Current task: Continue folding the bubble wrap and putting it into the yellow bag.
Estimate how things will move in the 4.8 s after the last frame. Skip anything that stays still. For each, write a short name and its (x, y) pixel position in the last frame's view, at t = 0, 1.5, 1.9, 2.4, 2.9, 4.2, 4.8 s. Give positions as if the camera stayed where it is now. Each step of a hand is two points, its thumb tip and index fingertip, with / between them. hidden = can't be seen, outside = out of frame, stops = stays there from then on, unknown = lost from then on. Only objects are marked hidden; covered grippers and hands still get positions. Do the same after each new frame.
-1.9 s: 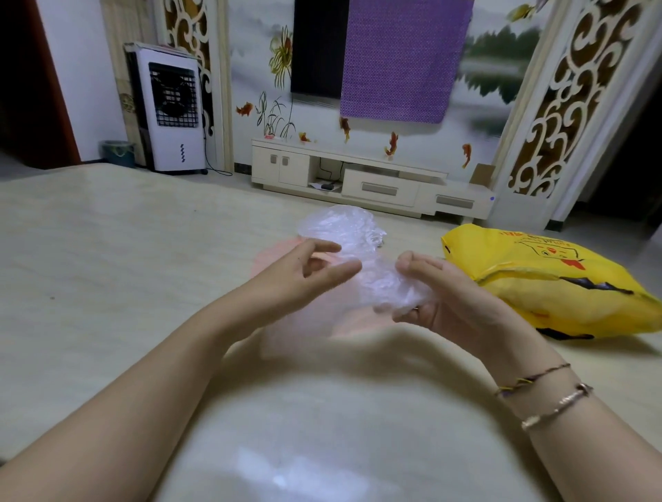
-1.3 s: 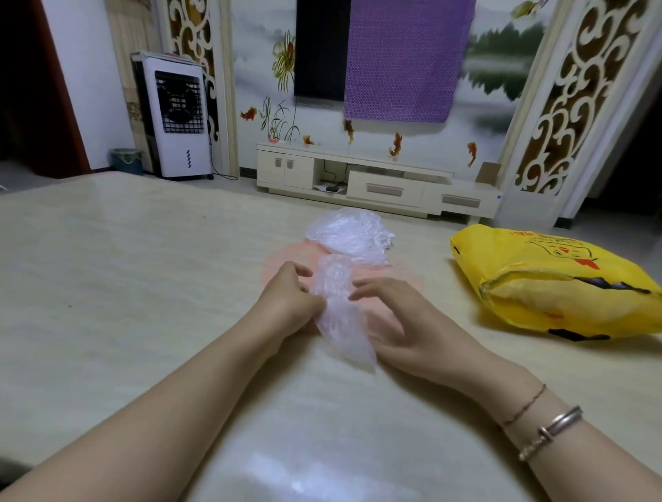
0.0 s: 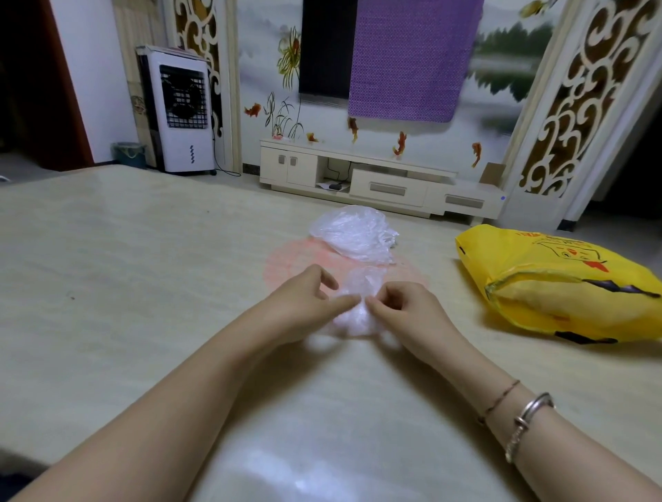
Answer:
translucent plastic wrap: (359, 305) (356, 310) (420, 291) (534, 290) hidden hidden hidden
translucent plastic wrap: hidden hidden hidden hidden hidden (338, 227) (352, 258)
left hand: (358, 289)/(339, 286) (338, 295)/(341, 285) (365, 266)/(364, 259) (506, 293)/(495, 298) (501, 300)/(492, 306) (305, 255)/(309, 258) (343, 255)/(342, 252)
right hand: (365, 298)/(379, 317) (366, 302)/(370, 291) (447, 300)/(442, 281) (560, 303)/(537, 289) (507, 299)/(498, 302) (352, 236)/(346, 235) (360, 243)/(340, 254)

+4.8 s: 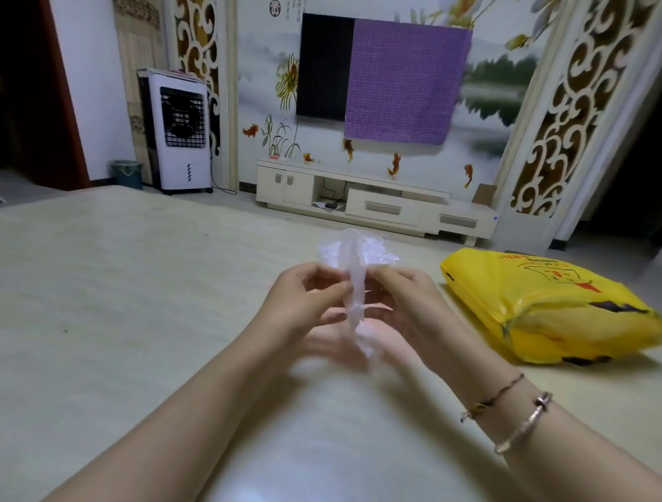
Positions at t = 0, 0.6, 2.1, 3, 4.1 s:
translucent plastic wrap: (357, 290) (362, 297) (360, 341) (365, 351) (355, 337)
left hand: (348, 286)/(346, 282) (332, 290)/(333, 287) (340, 299)/(342, 262) (354, 332)/(347, 313) (316, 305)/(315, 317)
right hand: (365, 275)/(345, 286) (384, 280)/(384, 297) (393, 304)/(386, 284) (369, 371)/(367, 310) (396, 314)/(409, 332)

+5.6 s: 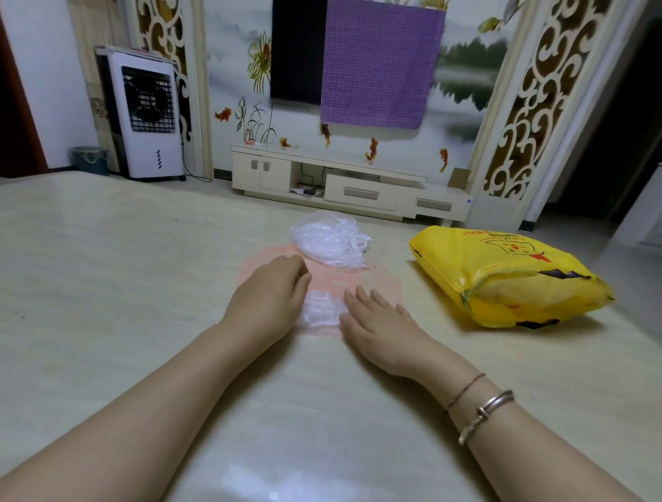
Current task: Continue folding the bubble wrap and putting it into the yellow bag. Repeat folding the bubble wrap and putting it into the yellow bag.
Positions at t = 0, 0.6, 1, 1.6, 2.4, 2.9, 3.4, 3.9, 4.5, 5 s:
translucent plastic wrap: (322, 311) (338, 315) (316, 283) (323, 308) (317, 296) (315, 291) (319, 300) (315, 305) (434, 290) (473, 291)
left hand: (307, 272)/(304, 278) (306, 309)/(300, 311) (303, 288)/(296, 279) (301, 299)/(313, 294) (308, 302)/(296, 281) (332, 301)/(308, 275) (305, 295)/(309, 302) (296, 296)/(302, 295) (413, 284)/(403, 280) (457, 292)/(457, 293)
right hand: (340, 310)/(346, 289) (370, 312)/(381, 309) (371, 269)/(388, 234) (336, 325)/(329, 321) (334, 304)/(324, 301) (329, 311)/(321, 304) (334, 287)/(339, 289) (326, 299)/(331, 293) (466, 302)/(470, 294) (483, 294)/(471, 282)

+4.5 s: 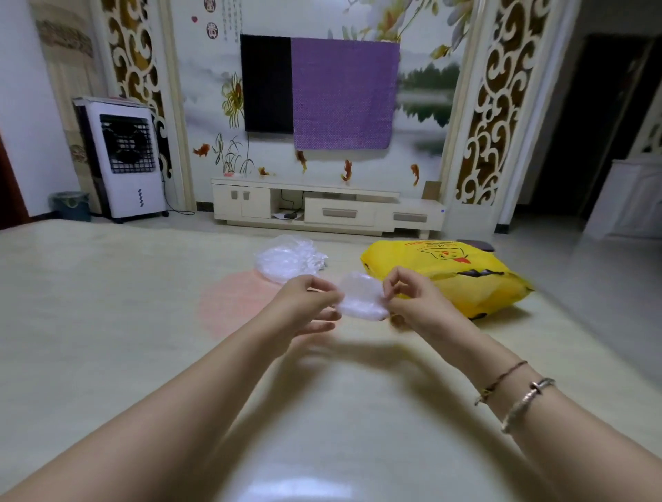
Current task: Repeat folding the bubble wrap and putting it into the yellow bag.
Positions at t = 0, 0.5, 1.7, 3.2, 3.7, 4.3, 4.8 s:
translucent plastic wrap: (362, 297) (410, 295) hidden hidden hidden hidden hidden
translucent plastic wrap: hidden hidden hidden (262, 287) (276, 297) (285, 292) (280, 320)
left hand: (343, 294)/(337, 291) (392, 297)/(389, 298) (222, 305)/(225, 306) (250, 275)/(238, 253) (273, 281)/(276, 279) (256, 274)/(244, 279) (259, 264)/(282, 284)
right hand: (391, 305)/(388, 297) (418, 297)/(407, 287) (292, 277)/(284, 265) (277, 266)/(269, 268) (268, 285)/(278, 273) (316, 273)/(312, 274) (279, 279)/(284, 280)

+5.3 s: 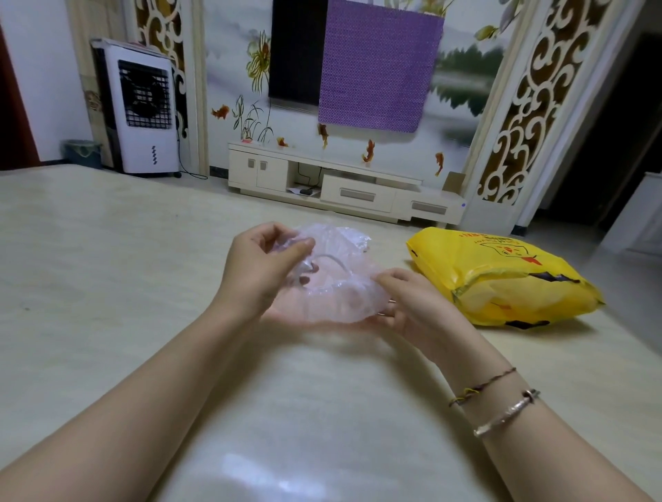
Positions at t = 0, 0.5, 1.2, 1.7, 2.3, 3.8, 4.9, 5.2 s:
translucent plastic wrap: (331, 290) (336, 320) (347, 332) (353, 337) (348, 323) (341, 311) (322, 310) (325, 310)
left hand: (311, 242)/(301, 248) (295, 276)/(276, 268) (349, 350)/(334, 290) (343, 332)/(336, 312) (332, 325)/(338, 303) (358, 265)/(346, 265) (298, 290)/(293, 259) (321, 281)/(323, 302)
right hand: (367, 276)/(364, 281) (385, 283)/(387, 270) (365, 344)/(374, 299) (374, 364)/(363, 311) (360, 335)/(368, 319) (382, 283)/(400, 286) (351, 332)/(339, 321) (341, 309)/(350, 324)

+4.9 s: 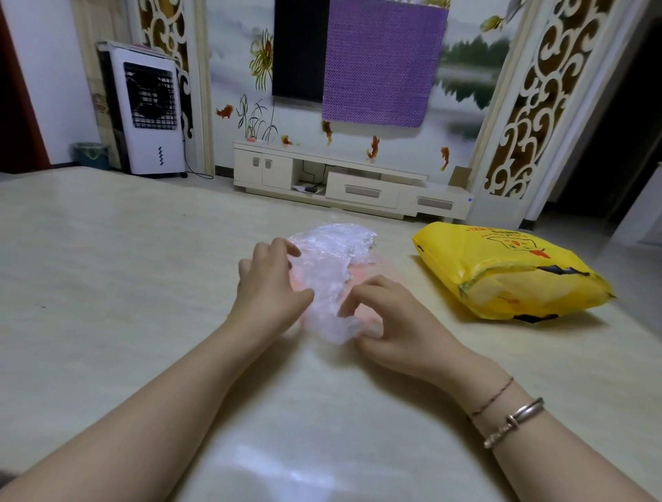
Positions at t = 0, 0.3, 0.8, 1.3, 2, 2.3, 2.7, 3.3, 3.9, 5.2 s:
translucent plastic wrap: (329, 305) (332, 305) (332, 298) (320, 308) (338, 305) (334, 311) (372, 289) (477, 289) hidden hidden
left hand: (305, 286)/(300, 255) (328, 277)/(330, 298) (324, 299)/(313, 281) (322, 290)/(302, 270) (327, 296)/(321, 295) (314, 298)/(318, 301) (370, 267)/(347, 277) (463, 286)/(478, 286) (475, 301)/(494, 293) (339, 262)/(335, 253)
right hand: (358, 326)/(346, 316) (348, 304)/(357, 318) (353, 296)/(351, 283) (343, 315)/(331, 307) (344, 298)/(355, 293) (340, 303)/(343, 289) (386, 290)/(386, 280) (496, 289)/(479, 274) (503, 308)/(475, 275) (354, 246)/(341, 257)

